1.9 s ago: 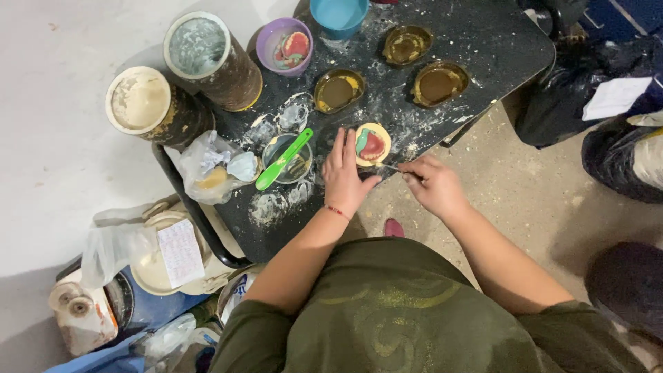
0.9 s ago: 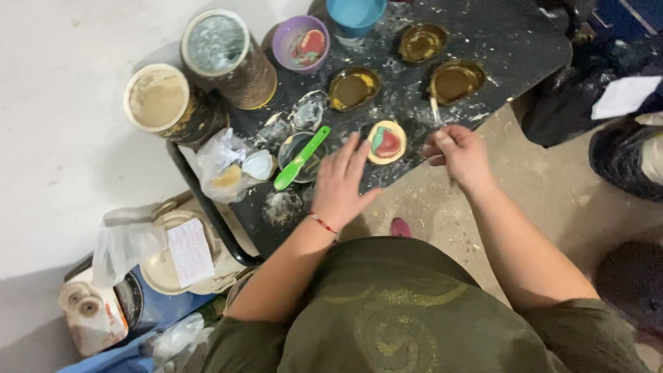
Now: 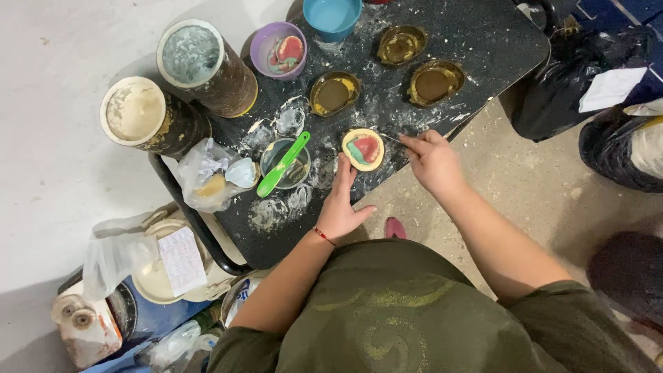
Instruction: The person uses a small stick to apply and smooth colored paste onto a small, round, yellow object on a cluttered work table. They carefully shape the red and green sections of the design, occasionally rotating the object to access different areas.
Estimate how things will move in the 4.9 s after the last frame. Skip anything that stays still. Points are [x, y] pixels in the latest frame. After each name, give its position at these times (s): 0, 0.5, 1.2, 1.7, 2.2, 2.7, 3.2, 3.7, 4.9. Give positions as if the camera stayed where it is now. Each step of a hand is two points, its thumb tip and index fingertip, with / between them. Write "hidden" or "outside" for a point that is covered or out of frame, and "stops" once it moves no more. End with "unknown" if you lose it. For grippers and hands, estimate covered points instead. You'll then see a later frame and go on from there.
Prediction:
thin metal spatula: [400, 141] [400, 161] [385, 179] [310, 171] [401, 172] [396, 172] [400, 161] [405, 149] hidden
left hand: [374, 207]/[344, 156] [375, 209]/[346, 158] [347, 218]/[311, 164] [303, 181]/[277, 127] [352, 211]/[347, 181] [353, 215]/[348, 197] [351, 213]/[348, 198] [349, 213]/[347, 198] [312, 169]/[274, 127]
right hand: [409, 153]/[401, 140] [406, 174]/[400, 161] [392, 192]/[385, 180] [327, 176]/[323, 173] [402, 184]/[399, 170] [402, 180]/[395, 170] [407, 167]/[402, 159] [416, 153]/[411, 146] [342, 162]/[338, 162]

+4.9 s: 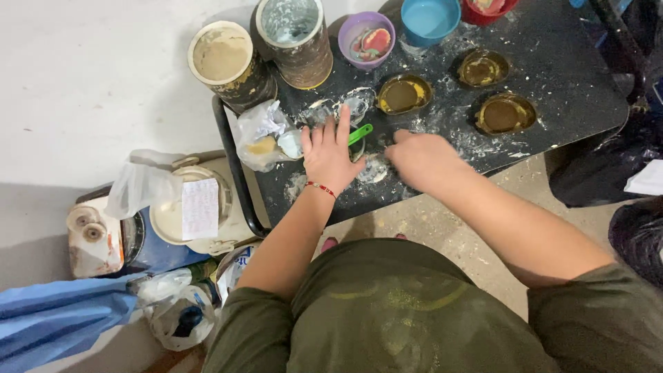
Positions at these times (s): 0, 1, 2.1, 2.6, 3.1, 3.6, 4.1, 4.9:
thin metal spatula: hidden [468, 163] [452, 166] [447, 180] [426, 189] [358, 157] [395, 137] [345, 154]
left hand: [361, 158]/[343, 106] [410, 212]/[389, 134] [398, 177]/[392, 131] [404, 183]/[397, 136] [391, 199]/[382, 145] [348, 174]/[326, 108] [353, 169]/[325, 110] [340, 164]/[319, 110]
right hand: [396, 160]/[391, 158] [470, 150]/[459, 158] [459, 177]/[452, 165] [448, 192]/[446, 179] [429, 198]/[426, 188] [368, 165]/[365, 158] [399, 152]/[399, 141] [363, 156]/[362, 156]

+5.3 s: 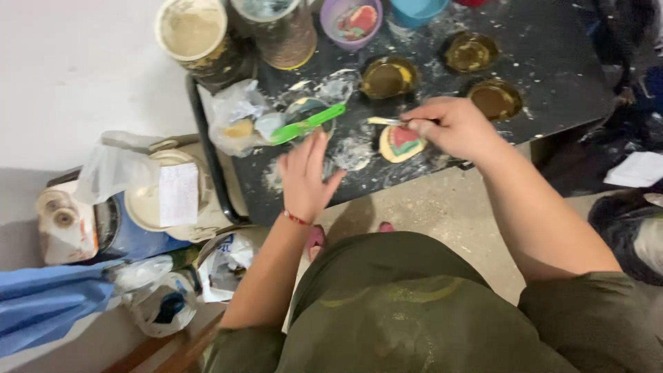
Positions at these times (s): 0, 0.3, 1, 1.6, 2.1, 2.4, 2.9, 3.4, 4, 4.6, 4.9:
thin metal spatula: [399, 122] [453, 134] [438, 134] [440, 134] [440, 133] [438, 131] [437, 127] [439, 125] [336, 133] [341, 130] [384, 93]
left hand: [344, 171]/[323, 132] [396, 172]/[375, 122] [368, 176]/[363, 150] [375, 196]/[372, 187] [375, 198]/[373, 188] [375, 198]/[373, 188] [375, 197]/[373, 189] [375, 198]/[373, 188] [341, 145]/[312, 89] [338, 135]/[307, 86] [343, 137]/[308, 85]
right hand: [409, 127]/[404, 121] [459, 138]/[457, 131] [435, 142]/[434, 135] [441, 135]/[439, 131] [443, 135]/[443, 130] [444, 131]/[443, 126] [442, 126]/[441, 123] [446, 123]/[446, 119] [350, 136]/[351, 136] [352, 128]/[358, 132] [398, 101]/[398, 104]

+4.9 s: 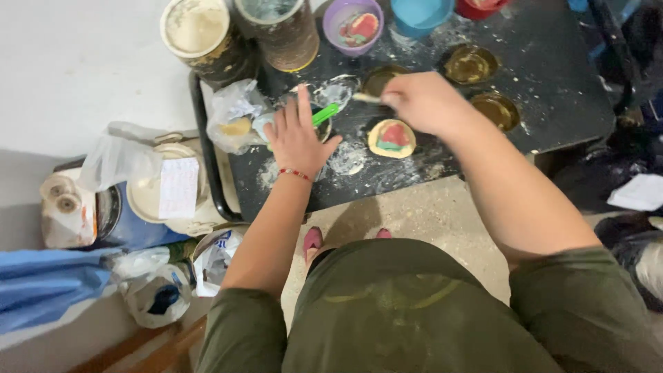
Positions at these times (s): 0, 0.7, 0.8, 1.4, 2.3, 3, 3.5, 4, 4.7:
thin metal spatula: [377, 99] [436, 158] [428, 163] [422, 158] [426, 156] [433, 152] [433, 146] [432, 138] [428, 179]
left hand: [336, 141]/[302, 88] [379, 163]/[371, 113] [386, 168]/[372, 118] [372, 184]/[359, 154] [366, 191]/[360, 170] [365, 190]/[360, 171] [365, 191]/[359, 171] [372, 182]/[361, 156] [390, 179]/[370, 170]
right hand: [390, 108]/[391, 111] [437, 167]/[439, 156] [435, 168]/[433, 160] [426, 162]/[425, 156] [432, 162]/[429, 157] [440, 156]/[439, 151] [440, 151]/[438, 147] [438, 147]/[437, 138] [428, 185]/[430, 176]

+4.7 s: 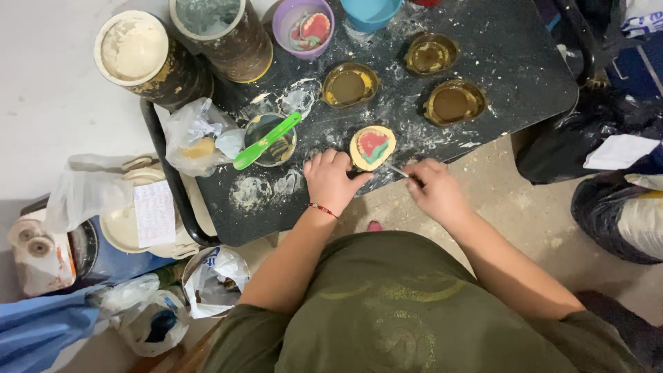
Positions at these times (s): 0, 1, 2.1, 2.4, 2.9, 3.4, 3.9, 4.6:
thin metal spatula: [405, 174] [388, 165] [398, 163] [398, 161] [403, 157] [409, 137] [403, 162] [376, 178]
left hand: [367, 180]/[345, 174] [335, 210]/[319, 207] [344, 216]/[329, 212] [345, 215]/[332, 212] [350, 214]/[335, 212] [349, 215]/[335, 212] [340, 218]/[327, 212] [301, 219]/[288, 211]
right hand: [405, 181]/[407, 171] [392, 176]/[389, 167] [403, 166]/[401, 161] [404, 162]/[401, 159] [411, 159]/[410, 154] [413, 146]/[413, 137] [409, 172]/[408, 163] [378, 186]/[379, 178]

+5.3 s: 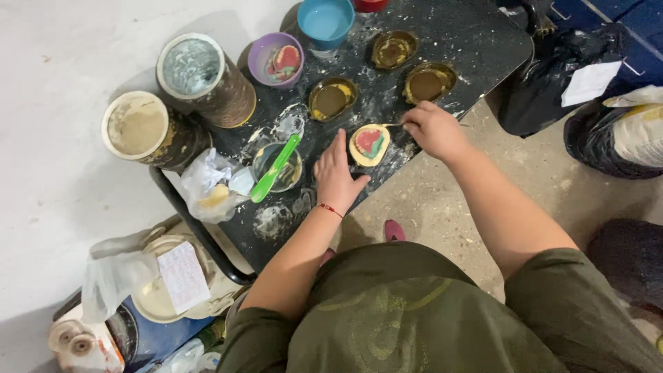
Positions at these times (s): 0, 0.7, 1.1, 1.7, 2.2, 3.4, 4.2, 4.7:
thin metal spatula: [406, 124] [393, 120] [402, 130] [407, 153] [340, 159] [407, 144] [344, 160] [299, 172]
left hand: [367, 181]/[341, 131] [366, 181]/[333, 136] [366, 175]/[340, 125] [380, 174]/[345, 125] [309, 189]/[258, 141] [385, 186]/[346, 130] [300, 188]/[258, 140] [297, 186]/[257, 143]
right hand: [404, 127]/[405, 122] [397, 120]/[398, 116] [409, 128]/[407, 126] [413, 156]/[412, 152] [349, 165]/[342, 155] [403, 131]/[397, 137] [302, 143]/[307, 150] [313, 169]/[315, 165]

